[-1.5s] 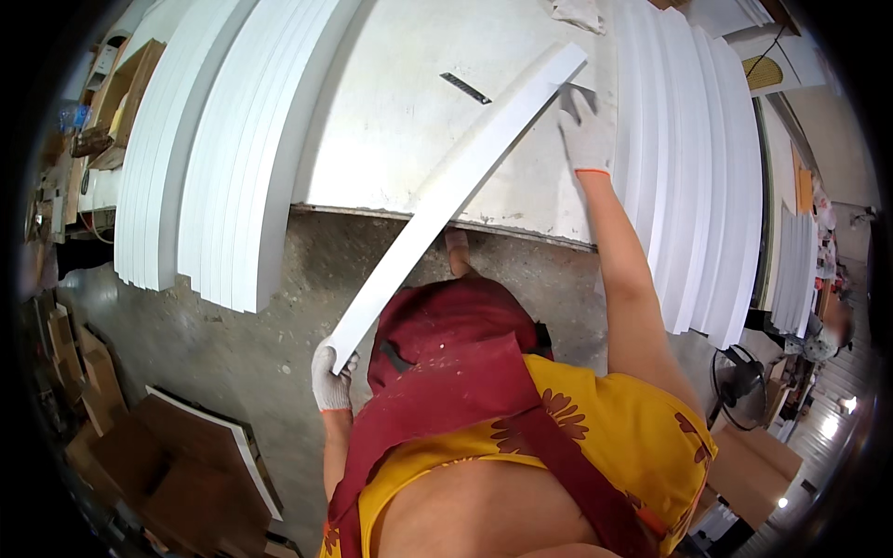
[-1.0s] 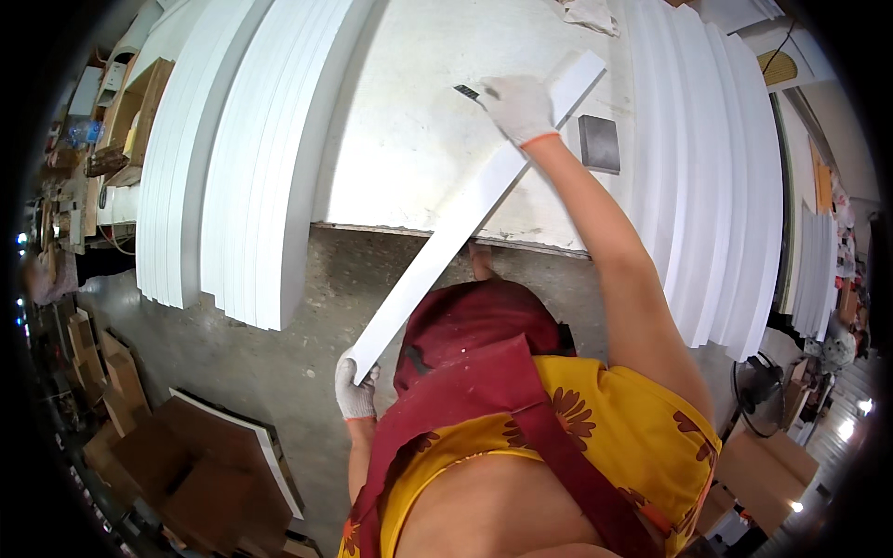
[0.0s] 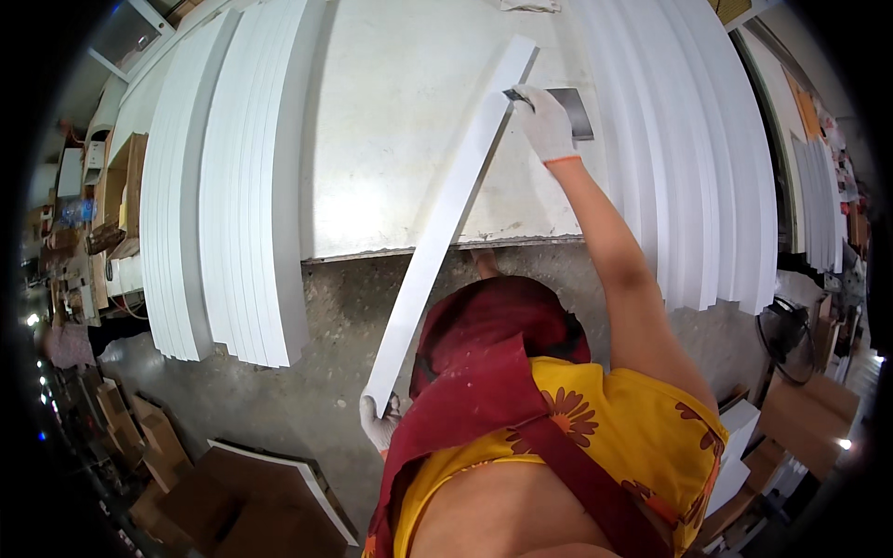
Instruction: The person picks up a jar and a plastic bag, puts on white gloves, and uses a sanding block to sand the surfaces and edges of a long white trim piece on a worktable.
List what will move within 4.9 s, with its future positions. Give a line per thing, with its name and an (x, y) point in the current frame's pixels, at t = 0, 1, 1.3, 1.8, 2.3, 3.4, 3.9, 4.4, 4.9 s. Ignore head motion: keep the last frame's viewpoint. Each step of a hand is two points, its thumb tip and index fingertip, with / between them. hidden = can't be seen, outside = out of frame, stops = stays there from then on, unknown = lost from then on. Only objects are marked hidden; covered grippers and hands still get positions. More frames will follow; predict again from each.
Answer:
thin dark metal blade: (515, 95) (512, 100) (505, 110) (508, 102) (510, 98) (516, 78) (502, 109) (508, 103) (509, 101)
right hand: (520, 102)/(517, 89) (516, 109)/(509, 95) (512, 114)/(505, 101) (512, 109)/(506, 97) (514, 106)/(509, 95) (517, 86)/(514, 75) (510, 113)/(504, 103) (515, 109)/(508, 97) (516, 108)/(510, 96)

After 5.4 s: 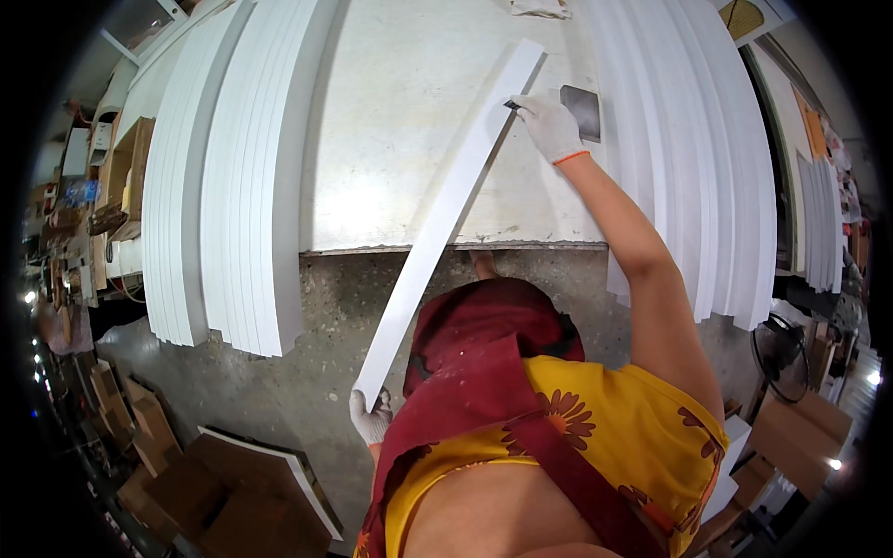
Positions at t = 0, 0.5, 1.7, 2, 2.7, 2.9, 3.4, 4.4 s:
long white trim piece: (437, 230) (437, 232) (443, 242) (443, 239) (446, 229) (445, 232) (437, 236) (413, 257)
thin dark metal blade: (513, 106) (527, 66) (433, 199) (428, 155) (418, 71) stops
gray sanding block: (582, 113) (582, 113) (582, 113) (582, 113) (578, 102) (577, 99) (424, 179) (345, 342)
left hand: (351, 394)/(363, 382) (351, 393)/(362, 383) (355, 391)/(366, 377) (360, 386)/(372, 373) (359, 391)/(371, 377) (367, 394)/(374, 379) (360, 358)/(374, 330) (392, 361)/(378, 332)
right hand: (520, 110)/(516, 99) (530, 74)/(526, 65) (449, 205)/(435, 203) (402, 366)/(393, 370) (542, 91)/(561, 71) (565, 109)/(587, 92) (442, 184)/(432, 154) (383, 328)/(360, 315)

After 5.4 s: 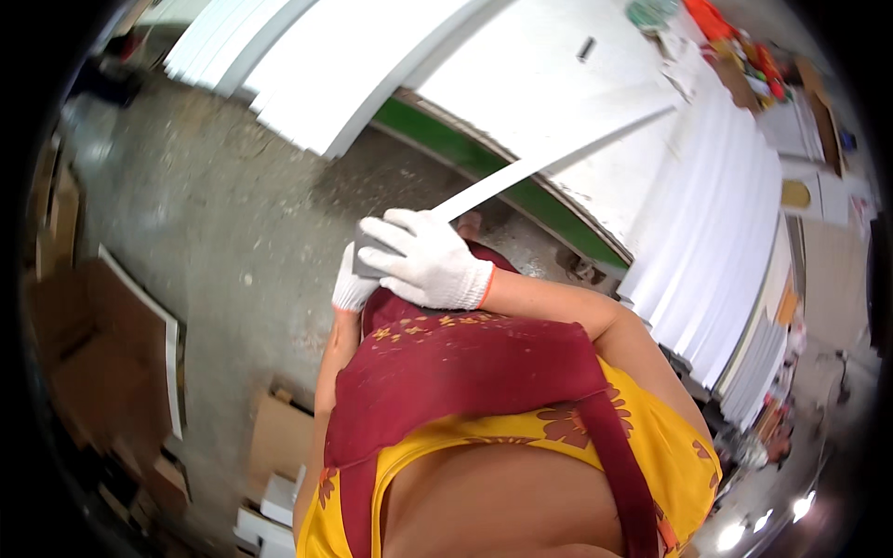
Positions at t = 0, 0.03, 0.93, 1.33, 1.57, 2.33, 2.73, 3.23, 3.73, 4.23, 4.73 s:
long white trim piece: (527, 166) (521, 167) (491, 184) (492, 185) (490, 190) (492, 180) (499, 192) (523, 172) (490, 182) (487, 183) (474, 179)
gray sanding block: (374, 251) (390, 231) (642, 114) (678, 103) (674, 111) (665, 90) (655, 86) (455, 179) (356, 240) (318, 279) (521, 136)
left hand: (394, 256)/(395, 234) (399, 258)/(398, 231) (339, 303)/(331, 276) (337, 313)/(326, 281) (340, 311)/(331, 275) (335, 309)/(345, 297) (355, 305)/(359, 295) (374, 300)/(377, 284) (387, 280)/(386, 255) (389, 270)/(379, 243) (376, 250)/(374, 231)
right hand: (391, 283)/(374, 258) (410, 259)/(399, 240) (609, 131)/(611, 105) (668, 104)/(675, 103) (649, 115)/(665, 110) (644, 98)/(649, 86) (644, 93)/(653, 84) (465, 206)/(454, 177) (385, 255)/(368, 235) (346, 277)/(325, 258) (527, 143)/(531, 116)

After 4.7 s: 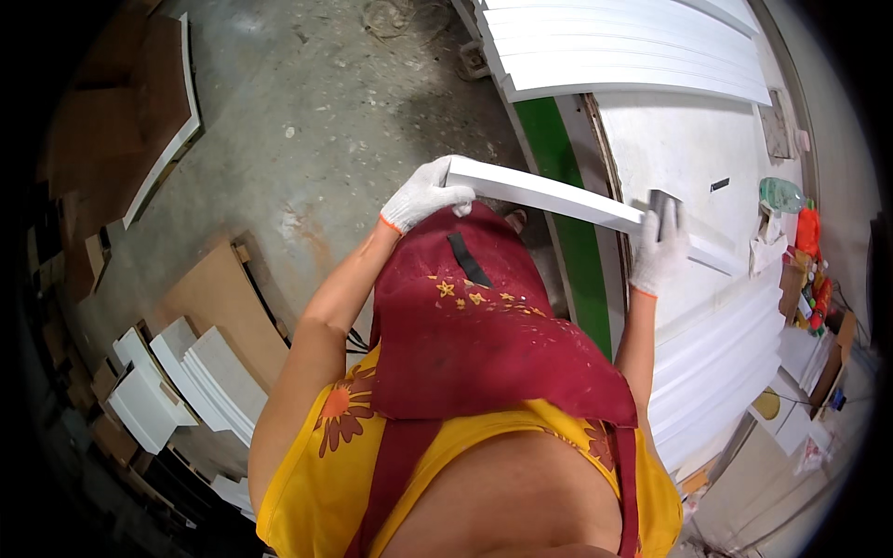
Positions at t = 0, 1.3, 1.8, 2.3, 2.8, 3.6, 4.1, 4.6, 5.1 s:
long white trim piece: (593, 208) (613, 222) (575, 233) (592, 221) (581, 217) (575, 213) (585, 216) (566, 222) (572, 227)
gray sanding block: (664, 212) (527, 191) (623, 228) (663, 243) (739, 263) (668, 225) (743, 253) (662, 224) (737, 262)
left hand: (470, 197)/(478, 179) (463, 209)/(466, 189) (455, 236)/(474, 189) (462, 218)/(447, 218) (439, 207)/(420, 217) (454, 223)/(437, 234) (446, 219)/(428, 229) (429, 240)/(435, 228) (407, 244)/(415, 237)
right hand: (643, 214)/(661, 197) (527, 213)/(532, 187) (607, 243)/(628, 230) (643, 254)/(658, 241) (733, 259)/(742, 259) (653, 239)/(659, 227) (744, 253)/(747, 252) (652, 240)/(661, 226) (736, 261)/(746, 260)

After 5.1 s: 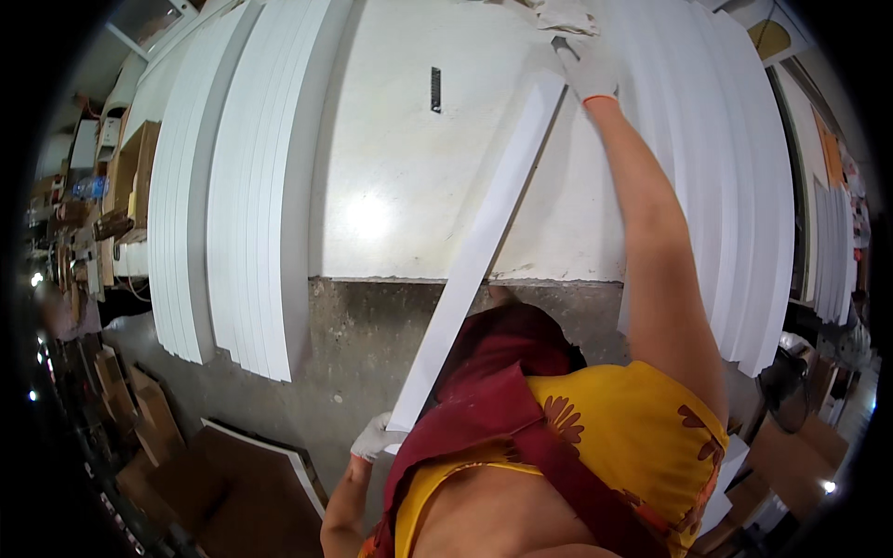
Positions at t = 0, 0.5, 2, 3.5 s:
long white trim piece: (472, 264) (466, 276) (422, 321) (430, 303)
gray sanding block: (565, 52) (529, 93) (434, 261) (457, 242)
left hand: (408, 436)/(411, 422) (409, 424)/(405, 408) (397, 412)/(387, 380) (351, 376)/(387, 349)
right hand: (562, 54)/(564, 37) (523, 110)/(521, 85) (434, 280)/(422, 262) (462, 263)/(449, 238)

